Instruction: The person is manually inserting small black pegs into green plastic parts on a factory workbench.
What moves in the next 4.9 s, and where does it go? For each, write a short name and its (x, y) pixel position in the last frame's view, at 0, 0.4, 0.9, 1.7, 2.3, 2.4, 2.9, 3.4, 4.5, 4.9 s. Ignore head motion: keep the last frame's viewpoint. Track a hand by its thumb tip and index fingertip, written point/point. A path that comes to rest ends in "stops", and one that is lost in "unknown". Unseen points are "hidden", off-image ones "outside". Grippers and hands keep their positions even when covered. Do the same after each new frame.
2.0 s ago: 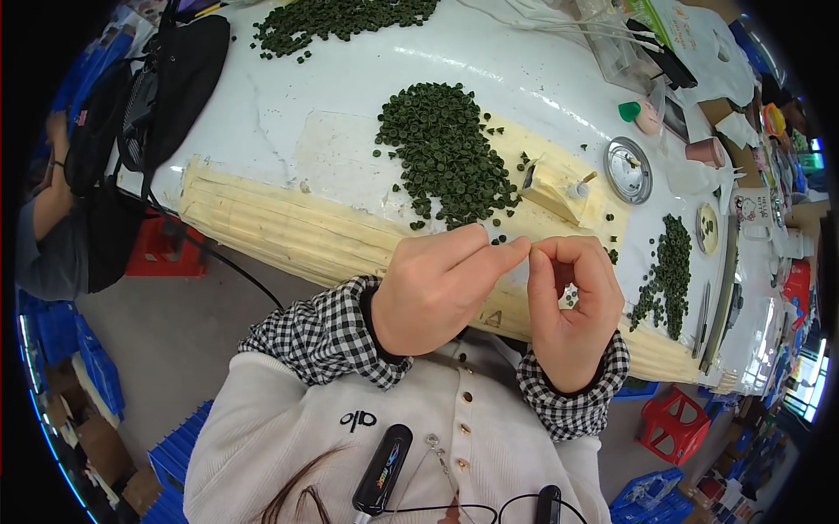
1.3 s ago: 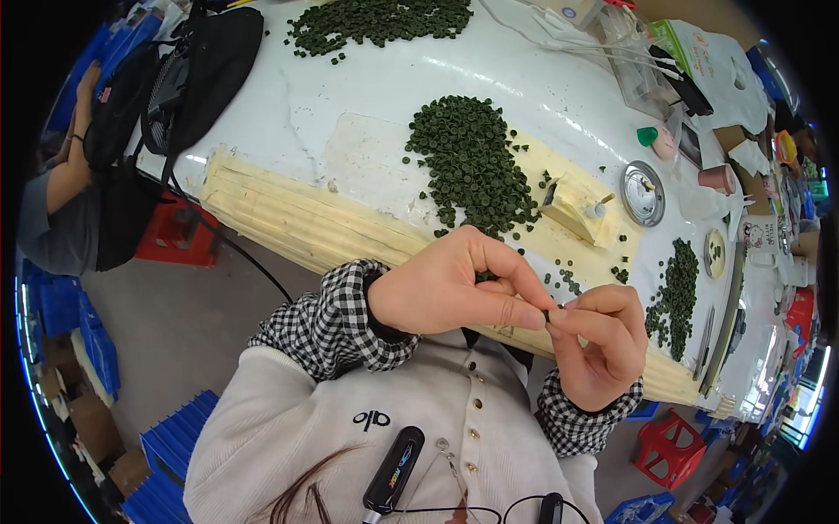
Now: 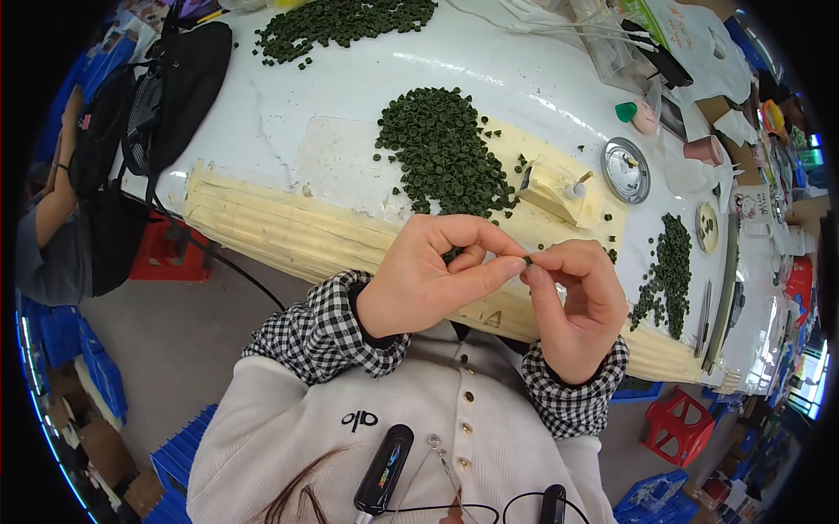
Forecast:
handful of green plastic parts: (452, 254) (450, 267) (426, 247) (378, 209) (413, 241) (421, 241) (460, 244) (461, 248) (459, 254) (461, 260)
tiny black peg: hidden hidden hidden hidden hidden (559, 259) (567, 263) (543, 271) hidden hidden
left hand: (506, 269)/(518, 259) (502, 277)/(515, 262) (476, 200)/(484, 212) (379, 165)/(415, 161) (433, 196)/(466, 182) (455, 209)/(482, 202) (496, 245)/(521, 232) (496, 248)/(516, 247) (502, 269)/(509, 259) (509, 272)/(519, 263)
right hand: (533, 271)/(541, 257) (533, 277)/(537, 262) (590, 269)/(595, 260) (556, 274)/(566, 267) (561, 261)/(562, 253) (566, 271)/(574, 262) (561, 268)/(568, 266) (550, 277)/(554, 262) (523, 283)/(533, 267) (534, 278)/(542, 268)

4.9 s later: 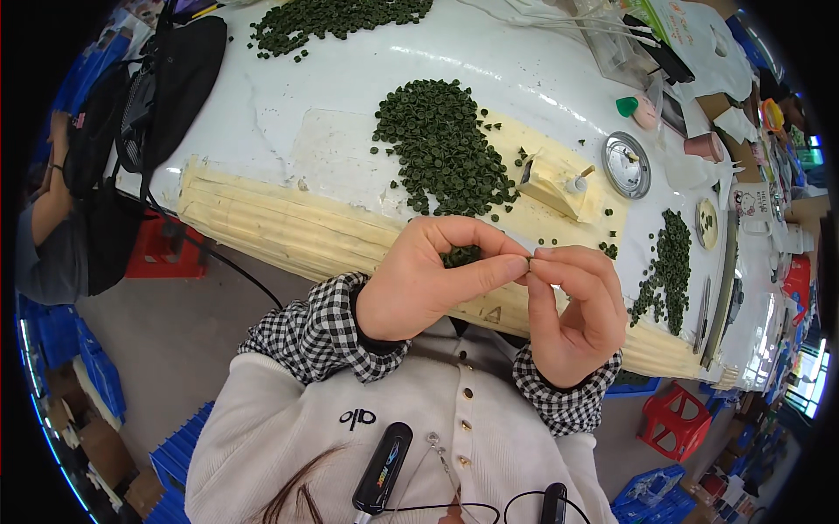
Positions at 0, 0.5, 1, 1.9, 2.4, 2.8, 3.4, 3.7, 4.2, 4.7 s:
handful of green plastic parts: (460, 255) (461, 260) (461, 257) (436, 253) (469, 292) (471, 290) (470, 274) (469, 266) (468, 252) (465, 265)
small green plastic part: hidden hidden hidden hidden hidden hidden hidden (523, 253) (524, 261) (527, 272)
left hand: (509, 267)/(519, 258) (510, 272)/(518, 265) (510, 263)/(519, 256) (459, 201)/(507, 211) (502, 253)/(538, 264) (503, 252)/(533, 259) (496, 237)/(517, 265) (505, 246)/(533, 241) (500, 262)/(524, 250) (510, 283)/(522, 264)
right hand: (534, 274)/(543, 264) (537, 272)/(538, 256) (539, 271)/(550, 240) (563, 254)/(573, 254) (568, 263)/(570, 250) (573, 271)/(572, 249) (566, 269)/(575, 260) (566, 270)/(576, 260) (540, 285)/(553, 271) (536, 284)/(547, 268)

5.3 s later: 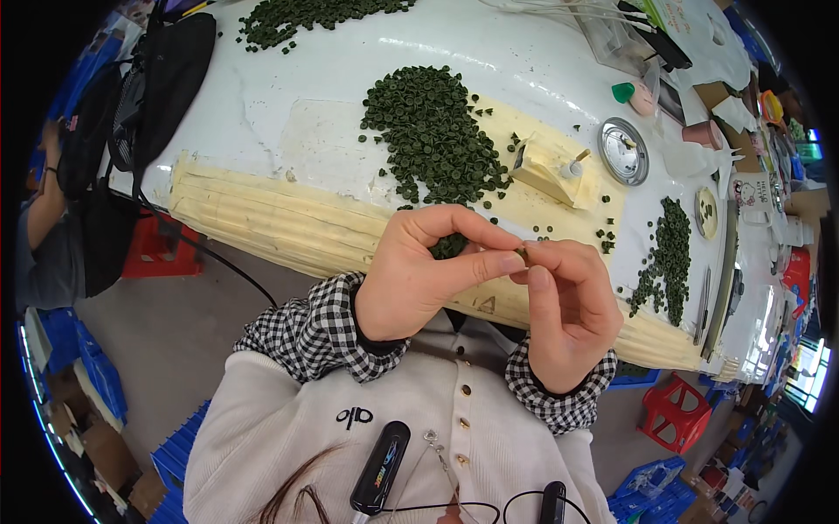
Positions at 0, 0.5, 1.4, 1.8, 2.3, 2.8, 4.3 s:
handful of green plastic parts: (448, 245) (467, 254) (457, 258) (455, 241) (412, 225) (446, 241) (463, 235)
small green plastic part: (522, 253) (532, 272) (526, 260) (520, 238) hidden hidden hidden
left hand: (506, 268)/(509, 247) (514, 275)/(524, 265) (505, 271)/(511, 262) (504, 243)/(511, 243) (426, 167)/(458, 157) (467, 194)/(504, 190) (499, 237)/(523, 228)
right hand: (527, 273)/(535, 255) (529, 282)/(543, 267) (534, 269)/(537, 256) (549, 261)/(556, 242) (546, 259)/(557, 256) (572, 250)/(582, 248) (536, 274)/(546, 256)

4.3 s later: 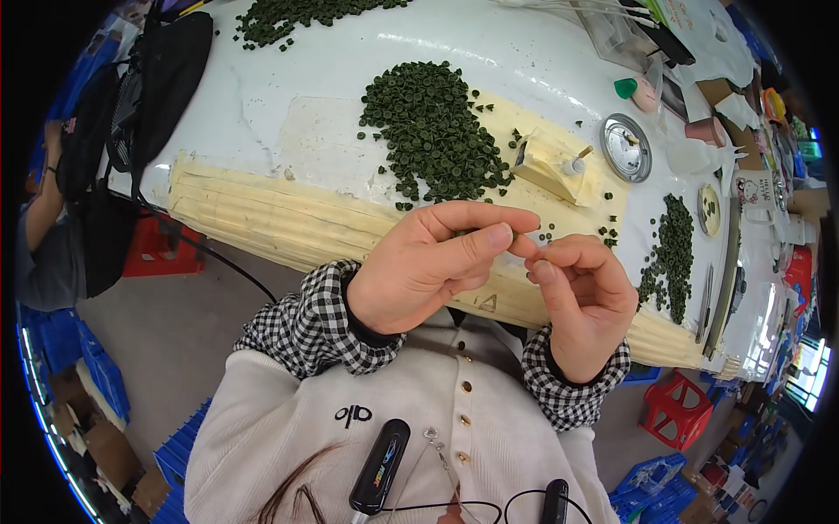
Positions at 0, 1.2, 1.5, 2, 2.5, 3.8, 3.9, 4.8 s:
handful of green plastic parts: (463, 233) (451, 238) (468, 254) (456, 250) (456, 258) (421, 226) (426, 229) hidden
small green plastic part: (514, 234) (519, 245) (530, 278) (527, 253) (530, 262) hidden hidden hidden
left hand: (500, 236)/(524, 226) (498, 261)/(507, 244) (514, 271)/(525, 261) (511, 262)/(517, 257) (509, 268)/(517, 261) (436, 173)/(470, 157) (437, 173)/(475, 166) (493, 223)/(528, 218)
right hand: (538, 273)/(548, 254) (526, 274)/(535, 258) (527, 286)/(541, 273) (540, 272)/(547, 254) (538, 266)/(540, 255) (561, 251)/(571, 249) (561, 252)/(569, 249) (554, 270)/(557, 249)

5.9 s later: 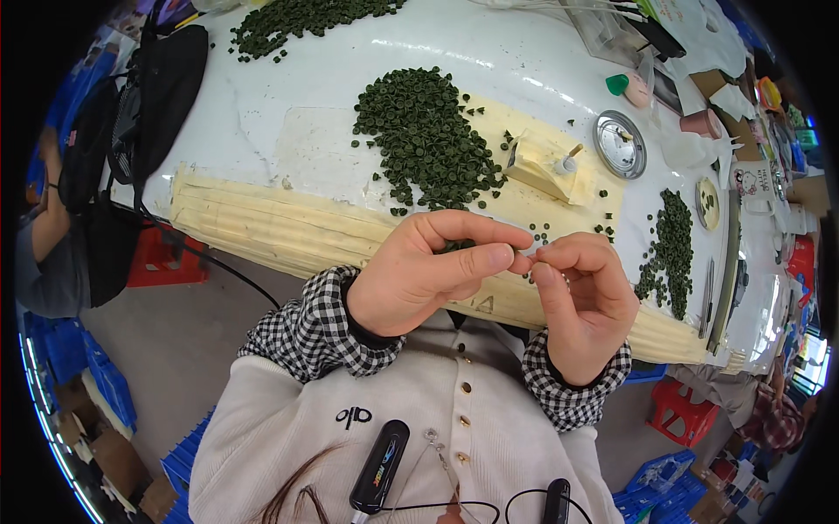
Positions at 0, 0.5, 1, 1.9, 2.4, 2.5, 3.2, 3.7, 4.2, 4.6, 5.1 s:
handful of green plastic parts: (458, 245) (454, 250) (451, 249) (446, 247) (451, 254) (450, 252) (451, 254) (451, 255) (450, 252) (450, 254) (435, 242)
small green plastic part: (515, 252) (520, 258) (519, 254) (519, 248) (524, 261) (524, 260) (523, 260) (523, 257) (521, 253) (524, 257) (495, 206)
left hand: (497, 255)/(521, 237) (504, 265)/(512, 253) (486, 229)/(499, 248) (497, 258)/(509, 245) (503, 265)/(509, 260) (502, 263)/(508, 258) (505, 276)/(509, 261) (504, 270)/(509, 260) (503, 265)/(507, 255) (502, 266)/(508, 260) (473, 207)/(483, 208)
right hand: (537, 270)/(551, 256) (530, 265)/(541, 254) (515, 268)/(522, 252) (528, 265)/(536, 247) (532, 266)/(533, 247) (530, 267)/(531, 249) (530, 266)/(533, 249) (529, 264)/(533, 252) (527, 265)/(535, 252) (528, 269)/(535, 255) (599, 255)/(601, 234)

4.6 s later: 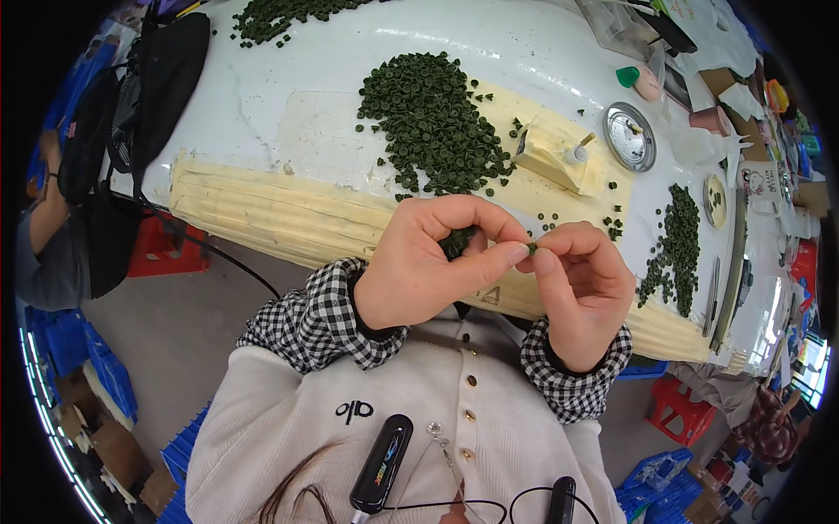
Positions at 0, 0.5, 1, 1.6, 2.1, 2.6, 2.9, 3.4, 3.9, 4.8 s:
handful of green plastic parts: (456, 242) (441, 229) (424, 214) (408, 197) (419, 215) (451, 257) (460, 244) (475, 221) (472, 231) (472, 222)
small green plastic part: (532, 248) (504, 194) hidden hidden hidden hidden hidden hidden hidden hidden
small green plastic part: hidden hidden hidden hidden hidden hidden hidden (531, 229) (538, 245) (535, 235)
left hand: (510, 256)/(516, 249) (482, 194)/(491, 195) (453, 168)/(464, 176) (419, 142)/(438, 156) (430, 154)/(476, 152) (493, 195)/(526, 203) (493, 202)/(522, 204) (507, 221)/(530, 217) (520, 248)/(528, 232) (514, 221)/(532, 225)
right hand: (536, 259)/(544, 246) (609, 247)/(611, 225) outside (573, 274)/(584, 267) (571, 250)/(581, 251) (575, 250)/(578, 237) (579, 250)/(582, 236) (572, 260)/(577, 239) (545, 256)/(560, 242) (539, 264)/(546, 241)

